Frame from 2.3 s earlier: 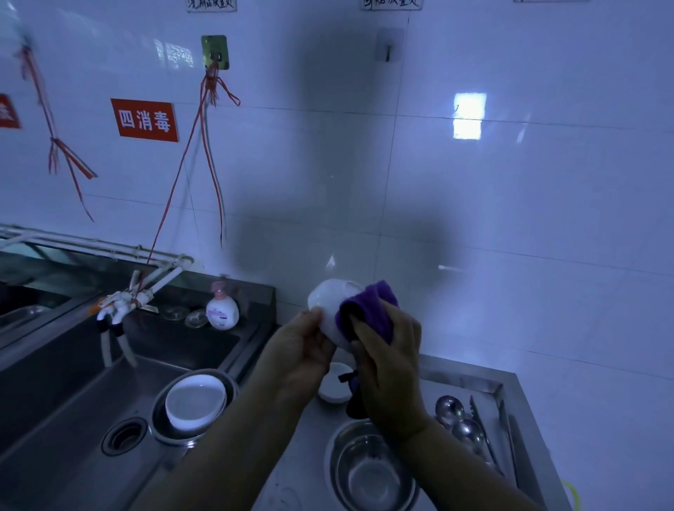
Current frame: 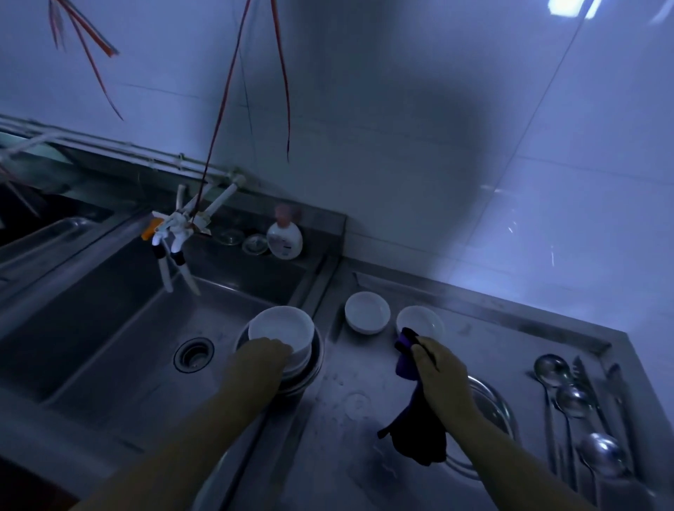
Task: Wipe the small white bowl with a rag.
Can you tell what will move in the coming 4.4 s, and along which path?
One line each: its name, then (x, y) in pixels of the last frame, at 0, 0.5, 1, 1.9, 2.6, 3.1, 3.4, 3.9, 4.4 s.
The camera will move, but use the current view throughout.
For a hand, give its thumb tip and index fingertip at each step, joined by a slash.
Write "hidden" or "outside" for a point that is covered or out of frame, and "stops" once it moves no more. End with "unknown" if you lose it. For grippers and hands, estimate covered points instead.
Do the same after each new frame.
purple rag: (415, 406) (410, 408) (444, 409) (485, 387) (493, 430) (545, 358) (530, 451) (653, 421) (671, 443)
small white bowl: (366, 313) (366, 313) (366, 313) (374, 315) (426, 326) (490, 343) (525, 354) (661, 415) (660, 440)
right hand: (415, 346)/(408, 342) (410, 352)/(404, 345) (448, 354)/(441, 347) (491, 349)/(484, 343) (499, 371)/(492, 354) (488, 383)/(486, 365) (489, 445)/(495, 388) (624, 466)/(620, 442) (650, 481)/(637, 470)

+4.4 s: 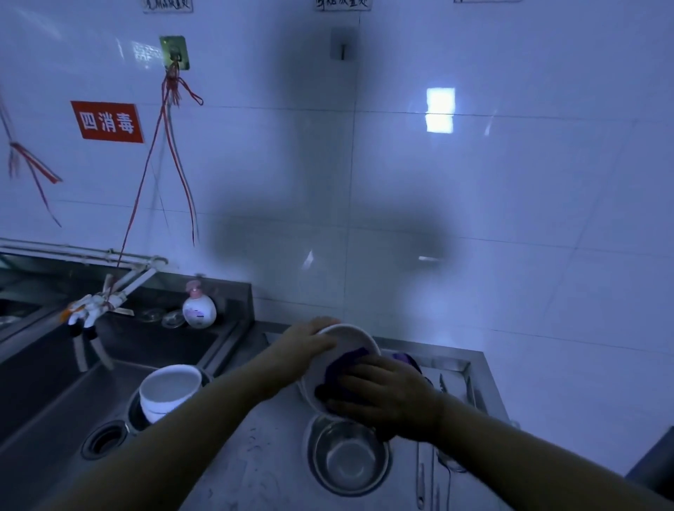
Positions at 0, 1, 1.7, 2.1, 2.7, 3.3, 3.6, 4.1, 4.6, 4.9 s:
purple rag: (350, 372) (355, 335) (357, 328) (356, 349) (358, 415) (350, 378) (344, 344) (333, 357) (328, 381) (381, 404)
small white bowl: (339, 369) (345, 317) (352, 304) (345, 345) (330, 329) (325, 335) (321, 346) (322, 349) (312, 381) (331, 347)
left hand: (340, 338)/(355, 335) (335, 326)/(328, 305) (335, 315)/(331, 282) (332, 324)/(351, 308) (309, 312)/(318, 291) (308, 314)/(326, 296) (309, 327)/(335, 311) (310, 328)/(336, 311) (315, 350)/(339, 349) (323, 353)/(332, 329)
right hand: (345, 400)/(326, 389) (331, 359)/(326, 344) (337, 344)/(332, 326) (354, 374)/(335, 364) (336, 375)/(303, 349) (317, 370)/(290, 353) (351, 376)/(316, 367) (328, 381)/(311, 356) (333, 402)/(310, 395) (352, 389)/(329, 372)

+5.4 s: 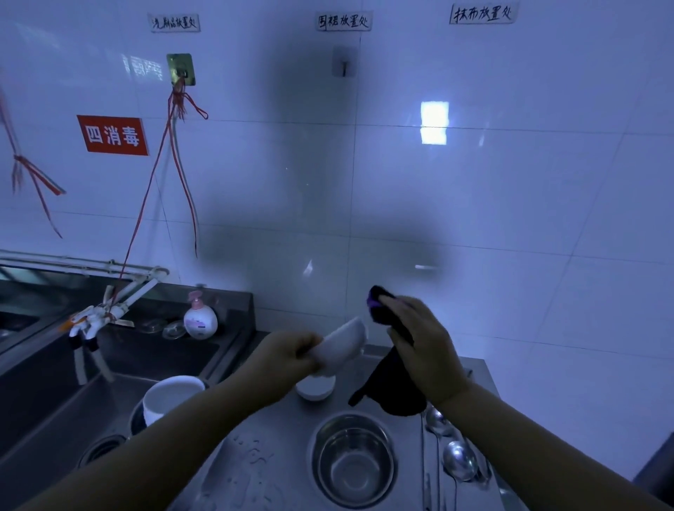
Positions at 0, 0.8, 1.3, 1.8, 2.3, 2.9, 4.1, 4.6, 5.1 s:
purple rag: (391, 363) (391, 354) (387, 337) (388, 324) (368, 305) (395, 321) (337, 416) (282, 412) (270, 410)
small white bowl: (337, 347) (375, 323) (353, 306) (351, 315) (344, 301) (357, 313) (290, 366) (173, 376) (174, 388)
left hand: (322, 357)/(327, 358) (363, 331)/(376, 316) (335, 311)/(350, 297) (329, 310)/(345, 301) (338, 298)/(349, 294) (350, 310)/(365, 310) (262, 369)/(281, 360) (163, 384)/(178, 379) (142, 437)/(160, 416)
right hand: (389, 328)/(382, 294) (402, 278)/(386, 276) (382, 318)/(383, 290) (381, 315)/(380, 294) (356, 316)/(359, 281) (370, 337)/(378, 313) (318, 362)/(313, 362) (285, 363)/(278, 374) (278, 362)/(268, 371)

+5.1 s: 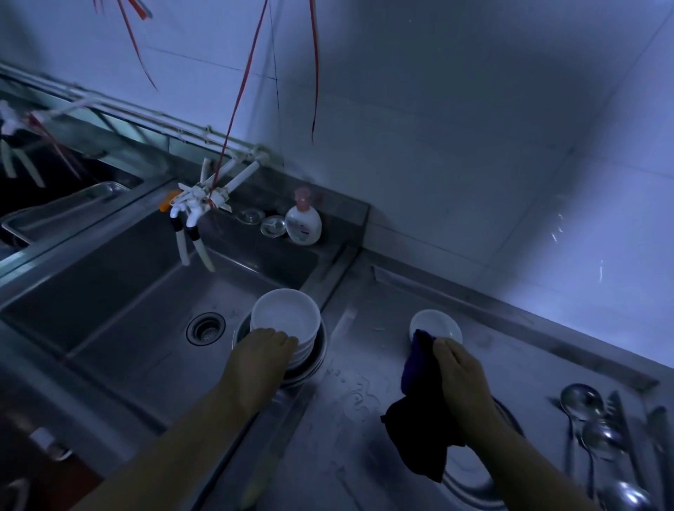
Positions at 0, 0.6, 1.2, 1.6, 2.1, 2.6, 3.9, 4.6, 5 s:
purple rag: (420, 411) (439, 414) (580, 452) (617, 471) (625, 485) outside outside outside outside
small white bowl: (435, 331) (435, 331) (419, 334) (433, 348) (429, 350) (457, 367) (611, 411) (614, 430) (638, 366)
left hand: (257, 388)/(278, 371) (340, 354)/(350, 338) (437, 344)/(428, 350) (447, 366)/(435, 361) (479, 377)/(456, 370) (570, 459)/(535, 423) outside outside outside
right hand: (435, 342)/(420, 353) (459, 350)/(446, 359) (568, 410)/(589, 394) (621, 443)/(630, 403) (617, 448)/(650, 420) outside outside outside outside

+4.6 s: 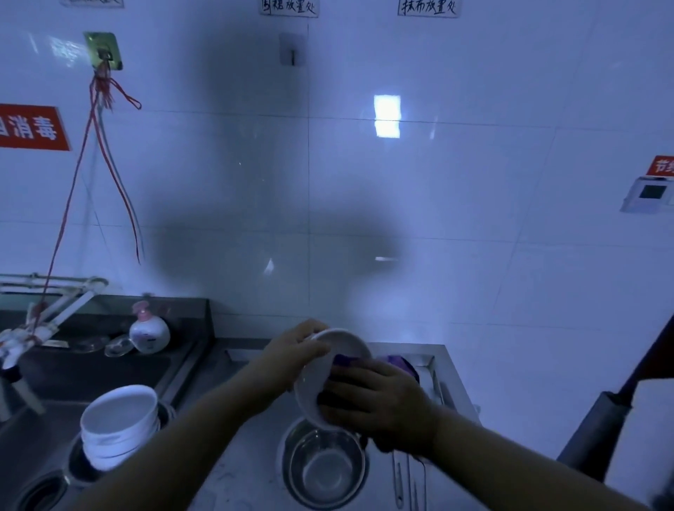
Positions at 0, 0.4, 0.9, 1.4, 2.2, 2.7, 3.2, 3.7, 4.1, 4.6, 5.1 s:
purple rag: (358, 374) (366, 365) (363, 377) (352, 406) (358, 418) (373, 411) (368, 381) (370, 436) (357, 398) (372, 440) (386, 414)
small white bowl: (333, 376) (334, 337) (340, 383) (347, 332) (351, 338) (352, 335) (349, 373) (338, 341) (329, 364) (325, 362) (332, 364)
left hand: (330, 346)/(339, 341) (318, 343)/(313, 322) (338, 354)/(361, 342) (320, 324)/(329, 303) (324, 334)/(336, 313) (335, 340)/(327, 309) (339, 356)/(351, 328) (317, 322)/(328, 305) (316, 329)/(338, 322) (311, 329)/(329, 321) (323, 334)/(317, 311)
right hand: (333, 412)/(321, 403) (322, 375)/(315, 361) (346, 403)/(333, 397) (324, 373)/(319, 354) (329, 379)/(323, 357) (338, 378)/(329, 362) (356, 401)/(339, 391) (346, 390)/(313, 366) (330, 373)/(317, 367) (348, 423)/(308, 397) (354, 397)/(339, 391)

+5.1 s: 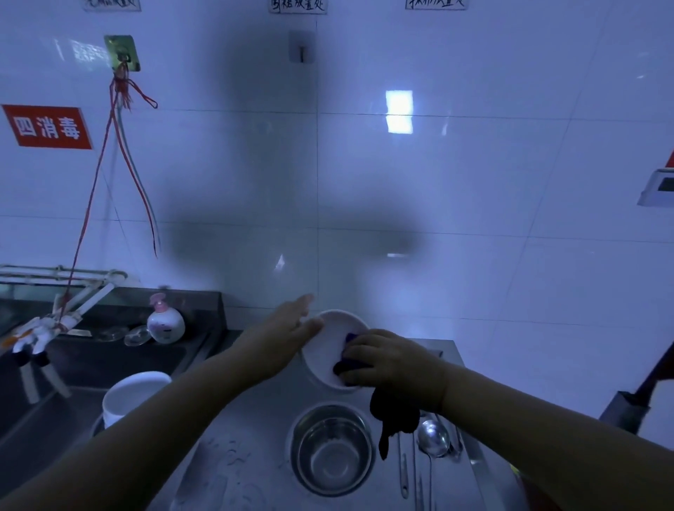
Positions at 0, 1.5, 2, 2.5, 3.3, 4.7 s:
purple rag: (388, 398) (383, 369) (367, 320) (393, 342) (382, 316) (368, 303)
small white bowl: (336, 349) (364, 324) (345, 303) (357, 315) (345, 313) (344, 287)
left hand: (327, 320)/(322, 299) (343, 333)/(360, 314) (321, 306)/(339, 292) (329, 316)/(347, 306) (318, 311)/(336, 300) (334, 291)/(344, 285)
right hand: (356, 382)/(343, 376) (397, 290)/(383, 276) (351, 332)/(350, 308) (390, 307)/(387, 291) (362, 314)/(363, 288) (337, 322)/(351, 282)

